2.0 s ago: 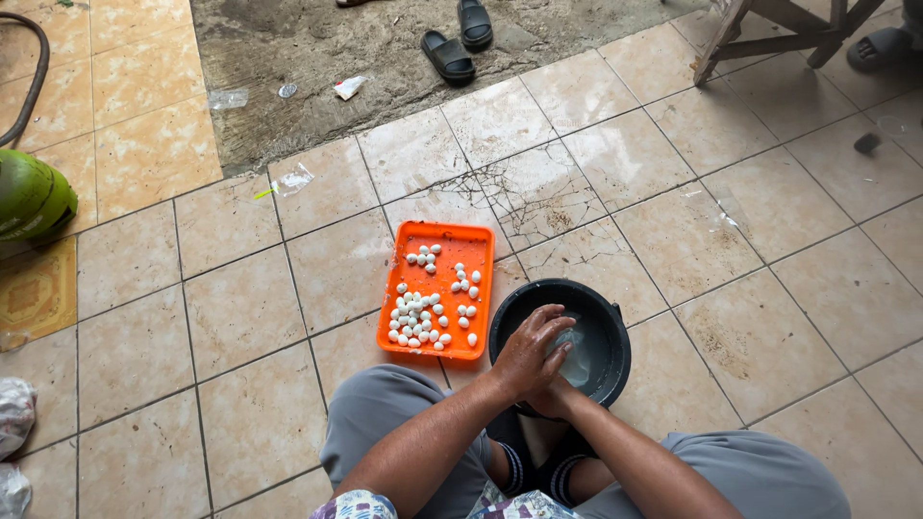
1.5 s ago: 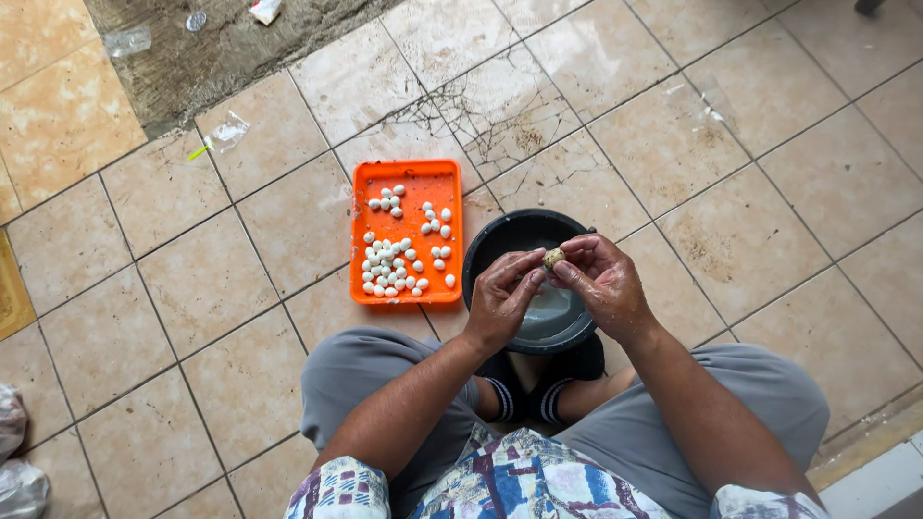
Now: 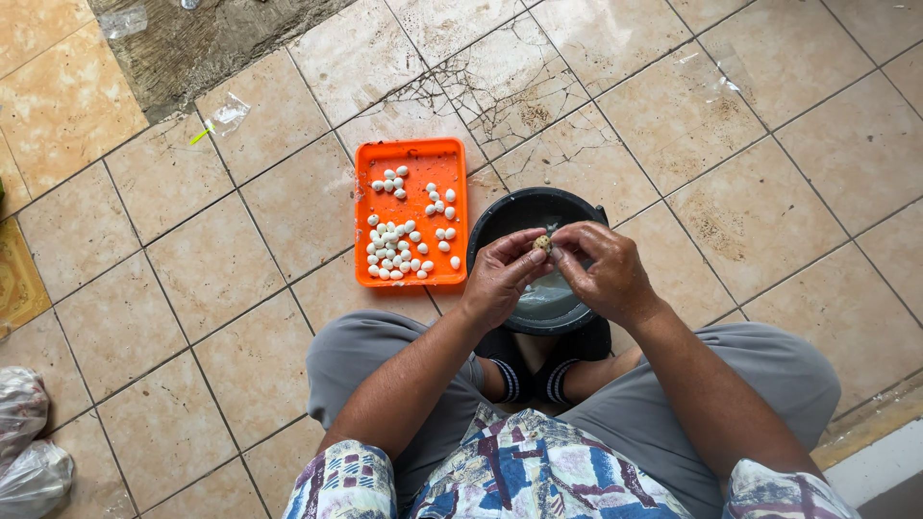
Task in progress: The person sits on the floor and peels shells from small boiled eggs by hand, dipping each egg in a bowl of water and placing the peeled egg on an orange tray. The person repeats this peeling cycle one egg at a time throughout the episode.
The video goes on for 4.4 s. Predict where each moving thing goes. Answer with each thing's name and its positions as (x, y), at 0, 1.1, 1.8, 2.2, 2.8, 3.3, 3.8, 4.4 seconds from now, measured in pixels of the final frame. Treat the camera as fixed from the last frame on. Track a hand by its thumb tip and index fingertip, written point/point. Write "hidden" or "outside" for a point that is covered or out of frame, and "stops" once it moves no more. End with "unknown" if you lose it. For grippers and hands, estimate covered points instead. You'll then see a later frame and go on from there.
small boiled quail egg: (542, 244) (550, 255) (557, 263) (551, 262) (545, 249) (552, 256) stops
left hand: (536, 253)/(544, 233) (539, 254)/(552, 244) (544, 263)/(559, 253) (542, 261)/(555, 253) (542, 255)/(546, 239) (552, 266)/(551, 250) (538, 257)/(546, 239) (538, 253)/(545, 245)

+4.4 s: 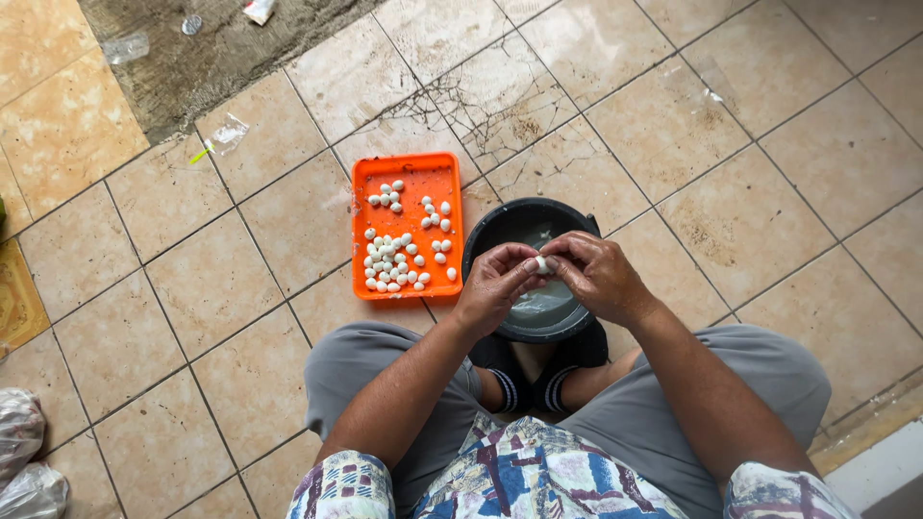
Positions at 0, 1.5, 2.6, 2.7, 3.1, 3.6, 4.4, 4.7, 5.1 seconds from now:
small boiled quail egg: (542, 265) (531, 257) (539, 259) (539, 259) (538, 255) (531, 259) (520, 255) hidden hidden
left hand: (530, 263)/(537, 255) (519, 258)/(533, 246) (540, 263)/(541, 250) (540, 264)/(542, 251) (531, 251)/(540, 238) (528, 261)/(537, 245) (520, 258)/(520, 242) (428, 211)/(428, 204) (387, 216)/(390, 220)
right hand: (549, 260)/(542, 254) (546, 257)/(540, 250) (557, 259)/(551, 241) (554, 259)/(550, 242) (558, 252)/(558, 237) (565, 249)/(559, 246) (550, 250)/(545, 243) (534, 282)/(535, 280) (532, 279)/(525, 276)

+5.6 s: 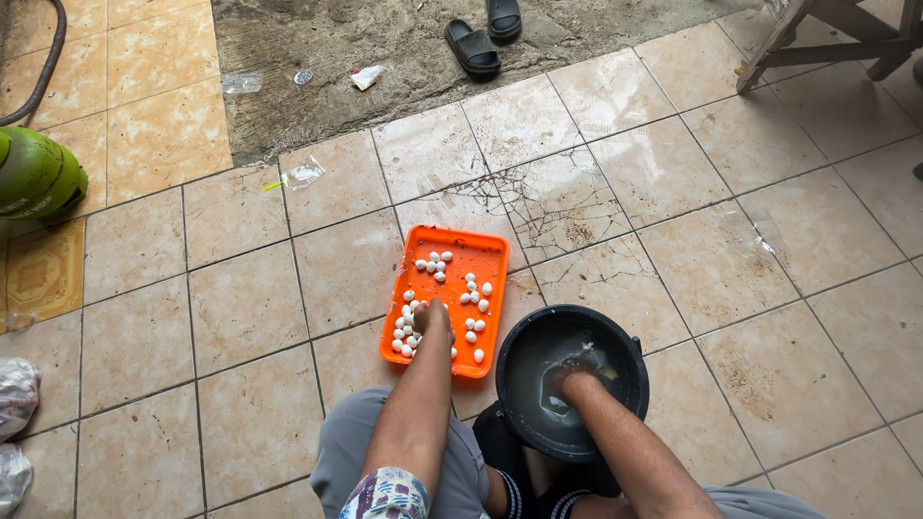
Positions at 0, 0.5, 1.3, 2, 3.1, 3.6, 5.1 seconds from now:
left hand: (438, 283)/(432, 290) (588, 378)/(602, 362) (579, 381)/(582, 345) (572, 387)/(573, 351) (564, 376)/(569, 348) (559, 365)/(564, 341) (565, 370)/(572, 352)
right hand: (565, 389)/(556, 382) (609, 404)/(594, 395) (544, 370)/(546, 352) (540, 376)/(545, 367) (509, 405)/(510, 383) (519, 398)/(512, 382) (580, 382)/(579, 371)

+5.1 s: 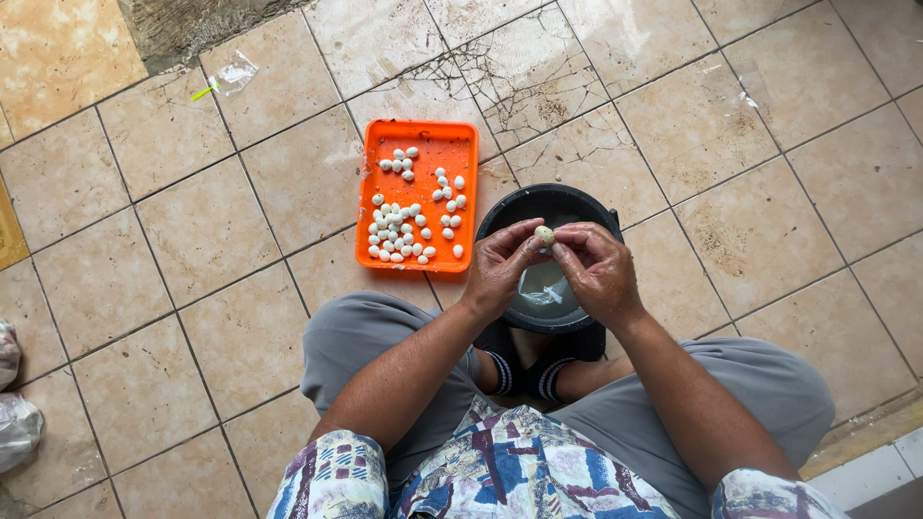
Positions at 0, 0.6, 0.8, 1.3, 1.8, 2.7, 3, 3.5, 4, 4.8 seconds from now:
small boiled quail egg: (544, 236) (550, 251) (550, 254) (545, 247) (550, 256) (530, 218) hidden hidden hidden (565, 254)
left hand: (540, 241)/(546, 224) (550, 260)/(553, 242) (548, 257)/(553, 240) (540, 255)/(551, 236) (553, 268)/(554, 246) (535, 256)/(548, 233) (450, 196)/(451, 186) (464, 205)/(467, 196) (520, 230)/(524, 223) (556, 262)/(565, 243)
right hand: (555, 249)/(553, 239) (566, 254)/(567, 239) (564, 254)/(571, 243) (586, 238)/(584, 227) (562, 261)/(564, 252) (577, 252)/(572, 248) (565, 256)/(576, 264) (496, 255)/(496, 241) (510, 269)/(507, 252) (565, 265)/(567, 246)

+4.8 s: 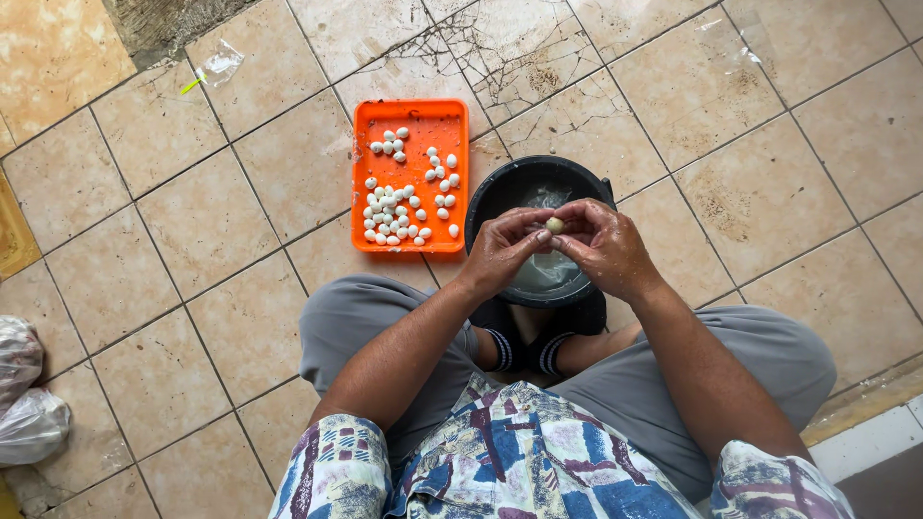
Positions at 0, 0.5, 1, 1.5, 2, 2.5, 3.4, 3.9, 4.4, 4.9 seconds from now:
small boiled quail egg: (554, 225) (542, 222) (538, 229) (533, 221) (540, 232) stops
left hand: (545, 234)/(554, 214) (543, 233)/(539, 217) (543, 236)/(542, 222) (521, 225)/(532, 208) (538, 239)/(544, 224) (531, 232)/(549, 219) (541, 240)/(545, 227) (532, 234)/(546, 224) (527, 223)/(538, 212) (536, 235)/(539, 223)
right hand: (554, 236)/(555, 217) (556, 231)/(550, 214) (548, 239)/(547, 221) (577, 208)/(568, 202) (550, 233)/(553, 224) (558, 230)/(558, 225) (556, 232)/(556, 224) (554, 232)/(556, 226) (562, 218)/(557, 208) (551, 231)/(551, 220)

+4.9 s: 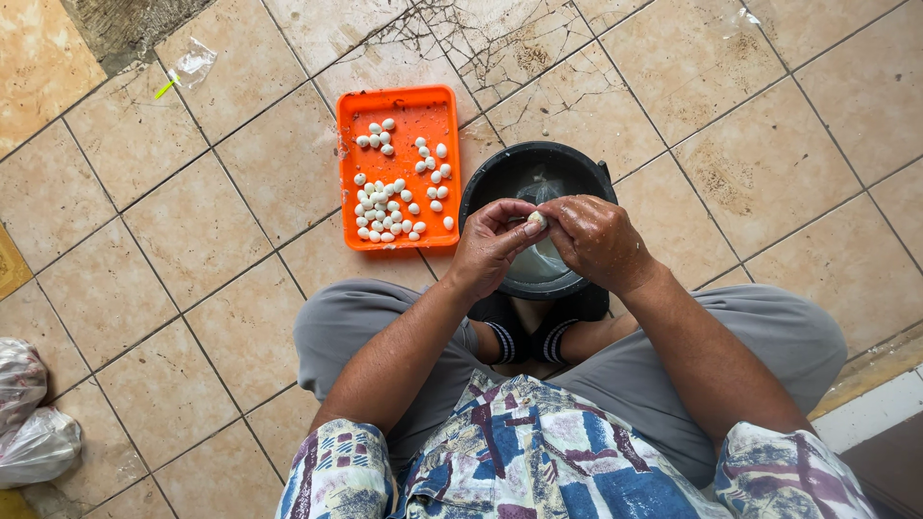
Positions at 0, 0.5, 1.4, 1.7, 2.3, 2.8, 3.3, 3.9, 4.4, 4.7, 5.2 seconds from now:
small boiled quail egg: (535, 219) (542, 220) (543, 220) (534, 213) (542, 219) (531, 221) (520, 204) (529, 208) (531, 212) (536, 216) (539, 214)
left hand: (532, 225)/(534, 212) (533, 227)/(537, 210) (529, 225)/(544, 208) (527, 217)/(534, 206) (531, 223)/(542, 208) (528, 216)/(543, 205) (508, 199)/(524, 188) (529, 214)/(533, 191) (533, 218)/(532, 194) (538, 228)/(536, 209) (528, 217)/(540, 197)
right hand: (546, 221)/(546, 210) (560, 210)/(556, 200) (566, 194)/(559, 191) (549, 215)/(549, 208) (558, 210)/(556, 200) (560, 207)/(556, 200) (583, 185)/(580, 180) (538, 213)/(540, 200) (545, 217)/(542, 203) (547, 216)/(545, 202) (555, 218)/(556, 204)

